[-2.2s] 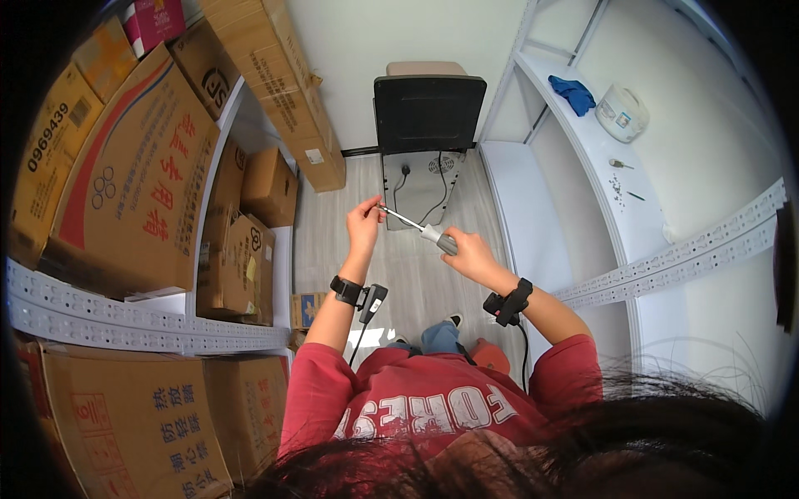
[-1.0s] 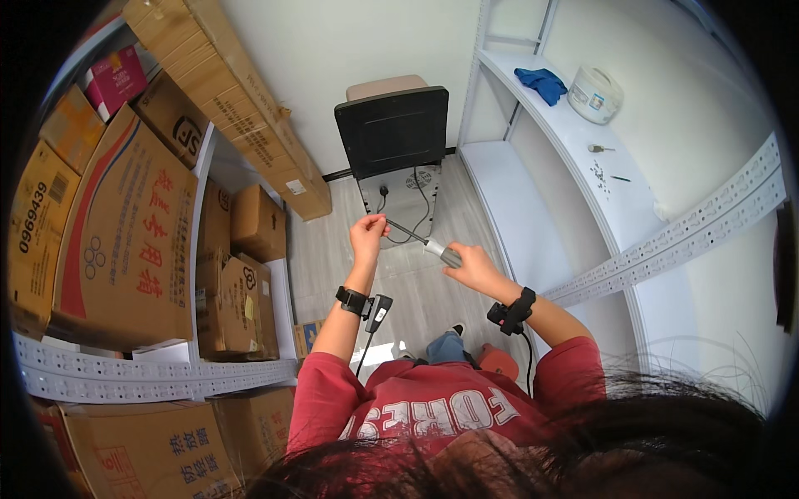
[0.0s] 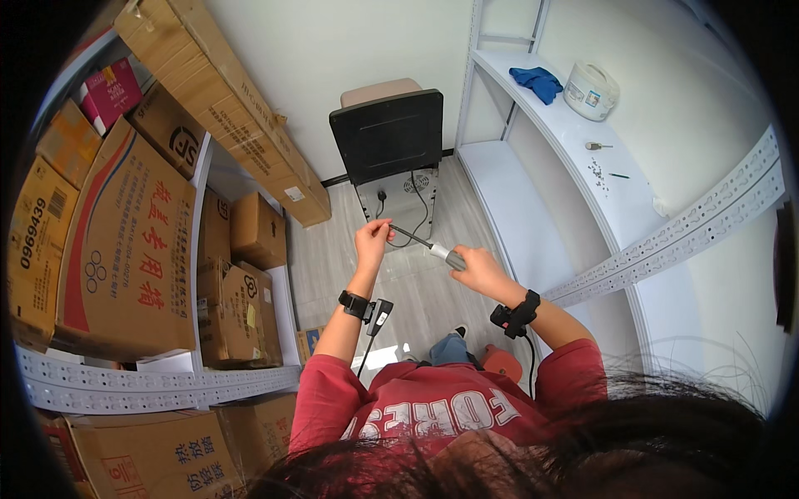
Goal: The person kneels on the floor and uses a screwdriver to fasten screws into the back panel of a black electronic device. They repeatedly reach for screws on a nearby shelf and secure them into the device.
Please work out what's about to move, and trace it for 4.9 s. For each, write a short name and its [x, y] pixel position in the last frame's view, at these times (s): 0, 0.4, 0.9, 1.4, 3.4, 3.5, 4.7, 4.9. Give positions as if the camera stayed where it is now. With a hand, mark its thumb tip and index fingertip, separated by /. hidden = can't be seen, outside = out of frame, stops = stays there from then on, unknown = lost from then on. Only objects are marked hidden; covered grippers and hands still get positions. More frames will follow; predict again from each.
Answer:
gray-handled screwdriver: [438, 251] [438, 250] [445, 246] [459, 245] [458, 166] [458, 166] [456, 148] [454, 150]
small screw: [390, 223] [388, 222] [396, 218] [413, 220] [439, 135] [439, 135] hidden hidden
left hand: [385, 223]/[390, 221] [384, 222]/[389, 219] [393, 217]/[397, 215] [409, 216]/[412, 215] [416, 167]/[427, 138] [416, 168]/[427, 138] [454, 160]/[458, 147] [454, 159]/[458, 148]
right hand: [453, 274]/[455, 259] [451, 272]/[453, 257] [454, 269]/[460, 255] [469, 266]/[473, 253] [460, 180]/[466, 169] [460, 179]/[466, 169] [460, 159]/[470, 147] [458, 169]/[467, 158]

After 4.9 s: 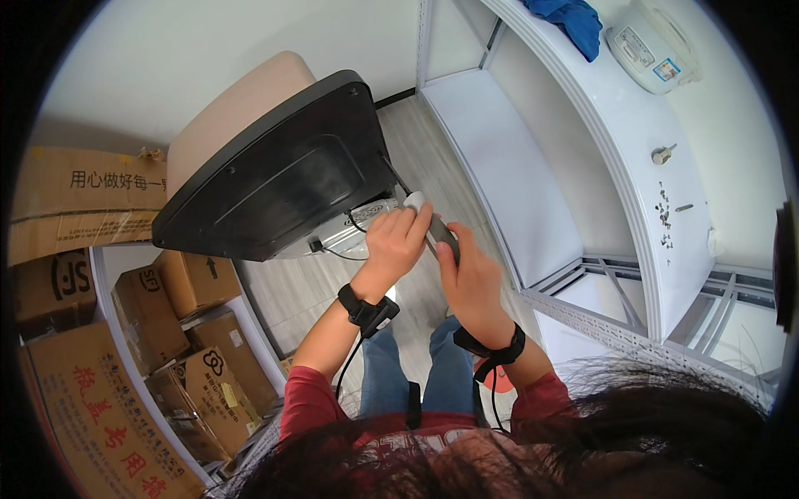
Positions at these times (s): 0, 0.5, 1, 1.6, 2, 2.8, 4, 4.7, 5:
gray-handled screwdriver: [419, 206] [423, 204] [418, 209] [423, 210] [424, 212] [441, 229] [429, 263] stops
left hand: [423, 218]/[428, 201] [416, 222]/[428, 196] [412, 222]/[424, 195] [370, 202]/[370, 157] [369, 203]/[371, 156] [382, 208]/[372, 196] [377, 221]/[381, 217] stops
right hand: [434, 257]/[450, 227] [440, 251]/[458, 222] [430, 257]/[448, 228] [435, 255]/[455, 230] [443, 243]/[454, 227] [448, 263]/[465, 240] [442, 291]/[452, 268] stops

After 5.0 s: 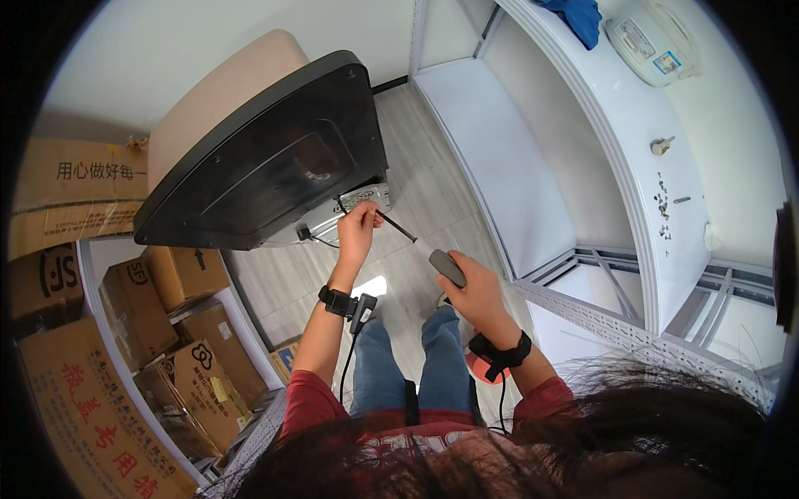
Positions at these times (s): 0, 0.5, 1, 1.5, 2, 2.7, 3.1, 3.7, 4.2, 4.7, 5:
gray-handled screwdriver: [424, 248] [429, 247] [436, 228] [441, 212] [429, 213] [422, 211] [410, 224] [400, 223] [398, 225] [405, 225] [409, 202]
small screw: [376, 210] [383, 199] [392, 171] [388, 159] [384, 188] [385, 192] hidden hidden hidden hidden hidden
left hand: [371, 209]/[377, 207] [381, 209]/[385, 194] [376, 211]/[381, 179] [386, 192]/[381, 167] [400, 169]/[393, 149] [392, 160]/[390, 147] [393, 160]/[390, 151] [391, 166]/[383, 160] [386, 165]/[387, 160] [388, 158]/[386, 153] [390, 157]/[388, 153]
right hand: [442, 278]/[449, 256] [438, 277]/[448, 254] [443, 258]/[452, 241] [453, 239]/[465, 221] [442, 231]/[450, 223] [435, 227]/[440, 220] [427, 236]/[429, 235] [406, 232]/[423, 224] [422, 234]/[409, 233] [414, 230]/[428, 226] [430, 210]/[437, 203]

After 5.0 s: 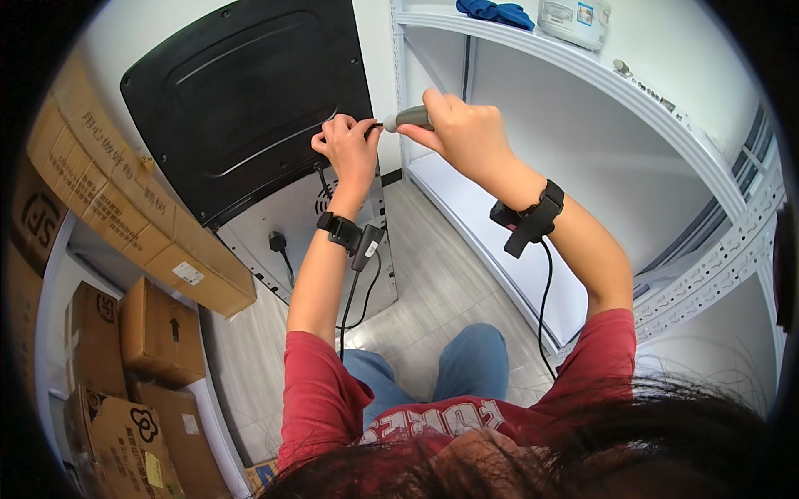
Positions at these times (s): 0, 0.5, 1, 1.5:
right hand: [422, 137]/[427, 114] [403, 131]/[406, 103] [389, 149]/[386, 127] [400, 162]/[396, 127]

